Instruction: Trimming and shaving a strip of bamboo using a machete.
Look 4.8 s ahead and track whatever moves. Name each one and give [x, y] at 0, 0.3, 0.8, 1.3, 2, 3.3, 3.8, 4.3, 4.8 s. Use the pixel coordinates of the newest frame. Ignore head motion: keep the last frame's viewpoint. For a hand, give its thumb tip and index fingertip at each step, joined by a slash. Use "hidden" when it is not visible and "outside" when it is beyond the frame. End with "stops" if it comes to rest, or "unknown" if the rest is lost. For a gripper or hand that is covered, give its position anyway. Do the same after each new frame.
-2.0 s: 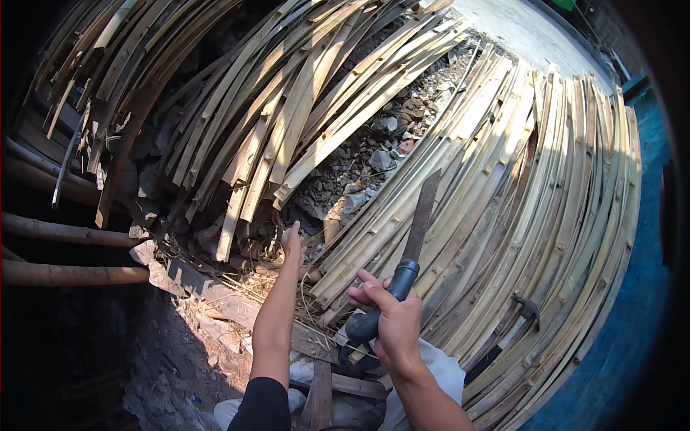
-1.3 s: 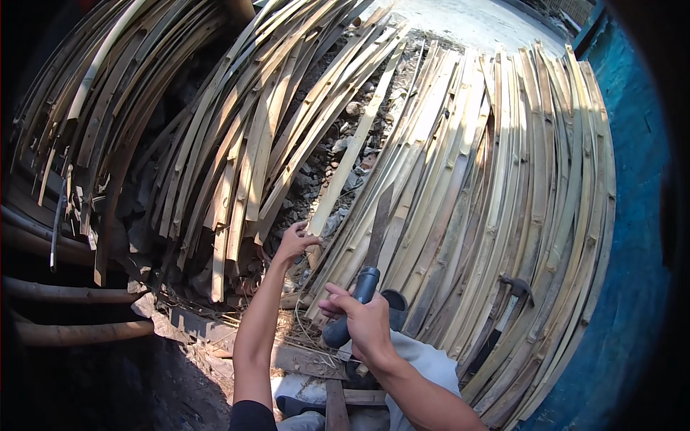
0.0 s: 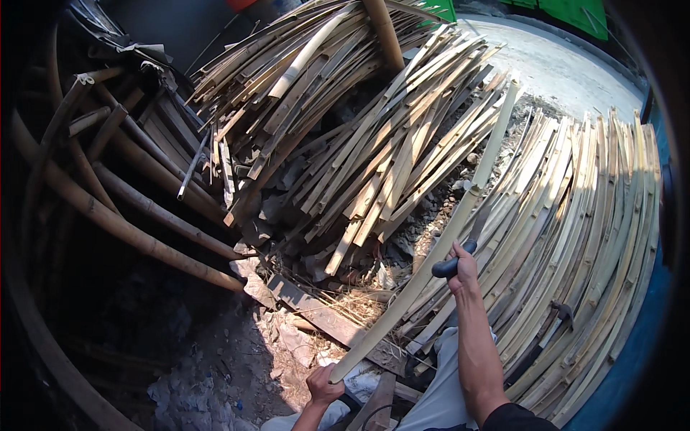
machete with a dark handle: [474, 237] [437, 257] [392, 255] [369, 256] [291, 310] [350, 317] [371, 351] [374, 364] [373, 361]
long flat bamboo strip: [447, 246] [430, 234] [372, 224] [342, 226] [186, 347] [194, 376] [199, 373] [204, 378] [202, 384]
left hand: [337, 373]/[335, 364] [361, 391]/[339, 364] [320, 348]/[312, 336] [272, 322]/[269, 313] [112, 317]/[133, 278] [139, 356]/[158, 362] [134, 359]/[151, 361] [133, 347]/[146, 353] [137, 357]/[148, 364]
right hand: [452, 238]/[445, 238] [419, 254]/[413, 256] [364, 272]/[370, 275] [344, 285]/[353, 289] [298, 362]/[309, 350] [350, 330]/[369, 336] [379, 365]/[392, 365] [380, 367]/[395, 371] [382, 366]/[399, 370]

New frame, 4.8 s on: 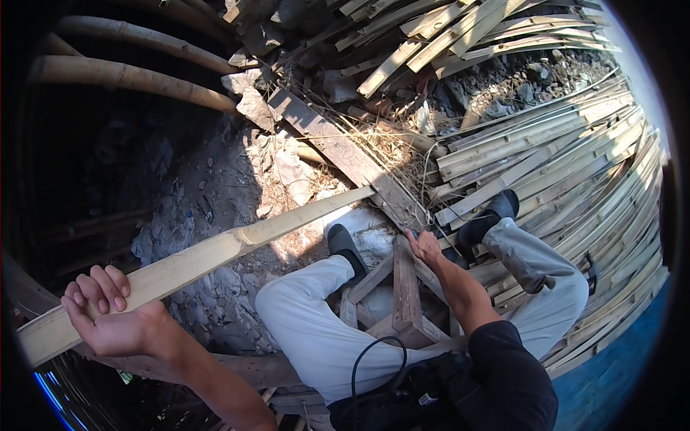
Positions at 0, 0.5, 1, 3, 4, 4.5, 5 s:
machete with a dark handle: [395, 220] [406, 204] [397, 223] [400, 207] [372, 196] [393, 210] [396, 206]
long flat bamboo strip: [178, 272] [185, 265] [184, 261] [191, 262] [185, 232] [192, 236] [200, 236]
left hand: [62, 290]/[80, 295] [60, 283]/[77, 291] [57, 281]/[72, 289] [59, 280]/[75, 292] [64, 267]/[58, 270] [75, 288]/[64, 285] [68, 304]/[54, 290]
right hand: [406, 230]/[421, 239] [411, 215]/[420, 231] [404, 233]/[420, 245] [421, 223]/[426, 222] [395, 222]/[400, 223] [406, 235]/[411, 236] [399, 225]/[404, 228]

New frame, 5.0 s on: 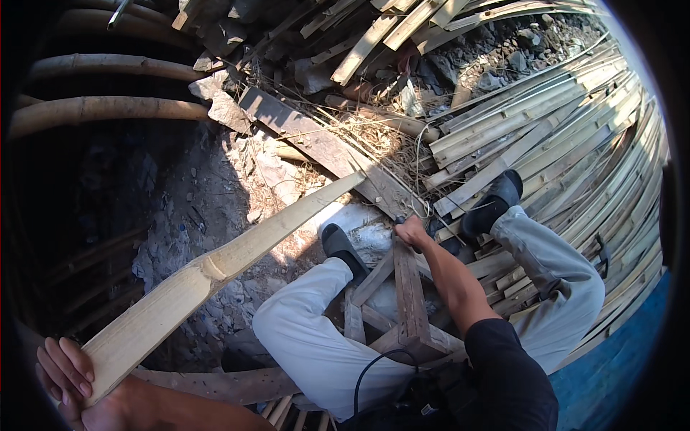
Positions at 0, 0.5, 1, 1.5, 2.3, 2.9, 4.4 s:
machete with a dark handle: [385, 204] [375, 201] [379, 208] [378, 199] [380, 207] [374, 201] [378, 183]
long flat bamboo strip: [172, 302] [171, 310] [169, 316] [171, 313] [172, 318] [167, 320] [162, 306]
left hand: [79, 400]/[64, 389] [84, 398]/[72, 389] [90, 400]/[76, 395] [87, 399]/[75, 394] [93, 407]/[79, 400] [95, 406]/[80, 398] [75, 382]/[64, 378]
right hand: [391, 224]/[397, 225] [394, 230]/[399, 229] [402, 226]/[408, 223] [385, 226]/[397, 226] [393, 217]/[407, 229] [386, 208]/[401, 218] [381, 202]/[398, 207]

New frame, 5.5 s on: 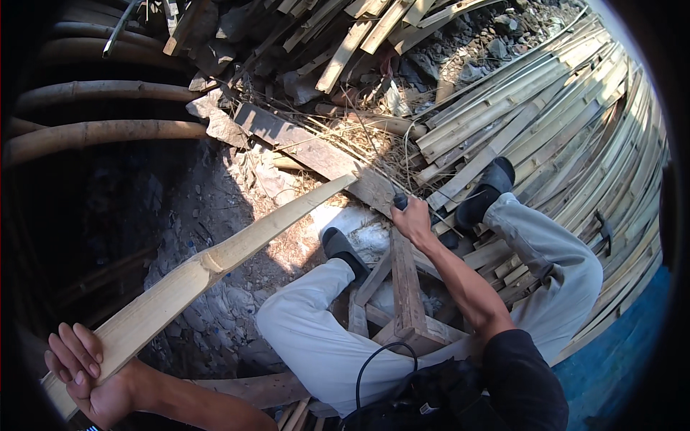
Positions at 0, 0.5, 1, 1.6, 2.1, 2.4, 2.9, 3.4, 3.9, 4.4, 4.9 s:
machete with a dark handle: [386, 172] [388, 196] [357, 188] [397, 193] [386, 189] [329, 243] [308, 332] [321, 338] [294, 321] [311, 293] [337, 325]
long flat bamboo strip: [167, 298] [173, 299] [167, 303] [168, 296] [136, 344] [74, 354] [49, 324] [50, 329] [67, 347] [55, 364] [53, 352]
left hand: [85, 375]/[71, 369] [82, 386]/[72, 379] [85, 381]/[75, 379] [90, 374]/[72, 368] [100, 365]/[86, 361] [85, 338]/[73, 340] [62, 308]/[71, 322] [56, 317]/[71, 326] [78, 325]/[77, 338] [61, 352]/[76, 352] [75, 347]/[76, 353]
right hand: [395, 206]/[399, 207] [411, 207]/[413, 206] [382, 219]/[387, 215] [398, 225]/[402, 227] [392, 211]/[408, 216] [384, 296]/[392, 321] [369, 377]/[390, 369] [373, 378]/[389, 373] [363, 356]/[387, 375] [364, 352]/[392, 341] [401, 360]/[421, 368]

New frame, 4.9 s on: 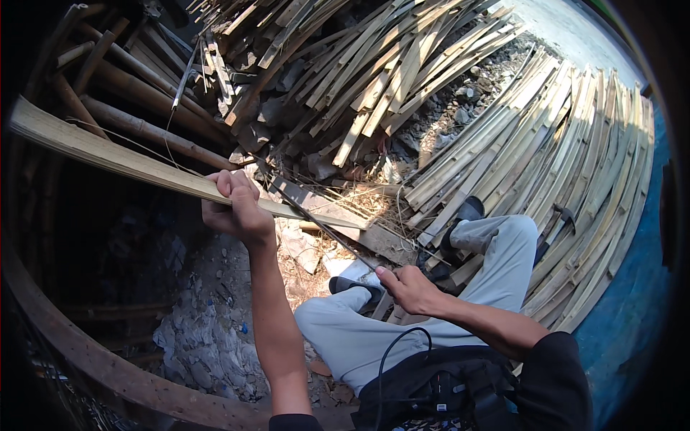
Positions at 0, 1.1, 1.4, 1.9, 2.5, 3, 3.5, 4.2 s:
machete with a dark handle: [343, 244] [353, 237] [338, 229] [327, 222] [345, 244] [314, 210] [339, 252] [377, 272]
long flat bamboo strip: [205, 187] [181, 161] [153, 165] [153, 172] [168, 166] [171, 187] [176, 175] [169, 186]
left hand: [233, 184]/[227, 190] [214, 142]/[191, 122] [172, 138]/[178, 147] [170, 152]/[168, 175] [193, 146]/[190, 170] [190, 159]/[185, 180] [178, 162]/[175, 180] [180, 165]/[176, 182]
right hand: [381, 264]/[401, 291] [377, 278]/[391, 278] [376, 282]/[385, 260] [376, 265]/[390, 267] [363, 263]/[384, 271] [337, 235]/[359, 248] [370, 269]/[390, 277] [381, 263]/[395, 271]

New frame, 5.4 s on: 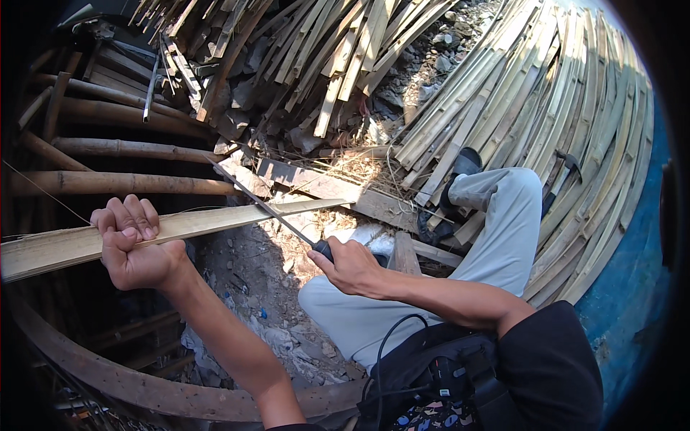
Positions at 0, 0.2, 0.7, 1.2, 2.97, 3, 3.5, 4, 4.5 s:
machete with a dark handle: [287, 225] [329, 217] [369, 191] [279, 69] outside [553, 2] [476, 94] [351, 235] [397, 220]
long flat bamboo strip: [167, 227] [173, 236] [133, 244] [154, 129] [487, 55] [479, 58] [468, 72] [269, 276] [160, 326]
left hand: [126, 228]/[120, 235] [127, 241]/[122, 246] [131, 248]/[121, 231] [177, 158]/[188, 112] [299, 262]/[284, 251] [313, 254]/[306, 237] [254, 281]/[246, 258] [141, 372]/[136, 360] [86, 352]/[85, 351]
right hand: [312, 249]/[333, 249] [336, 231]/[355, 243] [374, 229]/[401, 227] [265, 193]/[293, 135] outside outside [466, 40]/[442, 62] [334, 220]/[334, 224] [395, 243]/[407, 247]

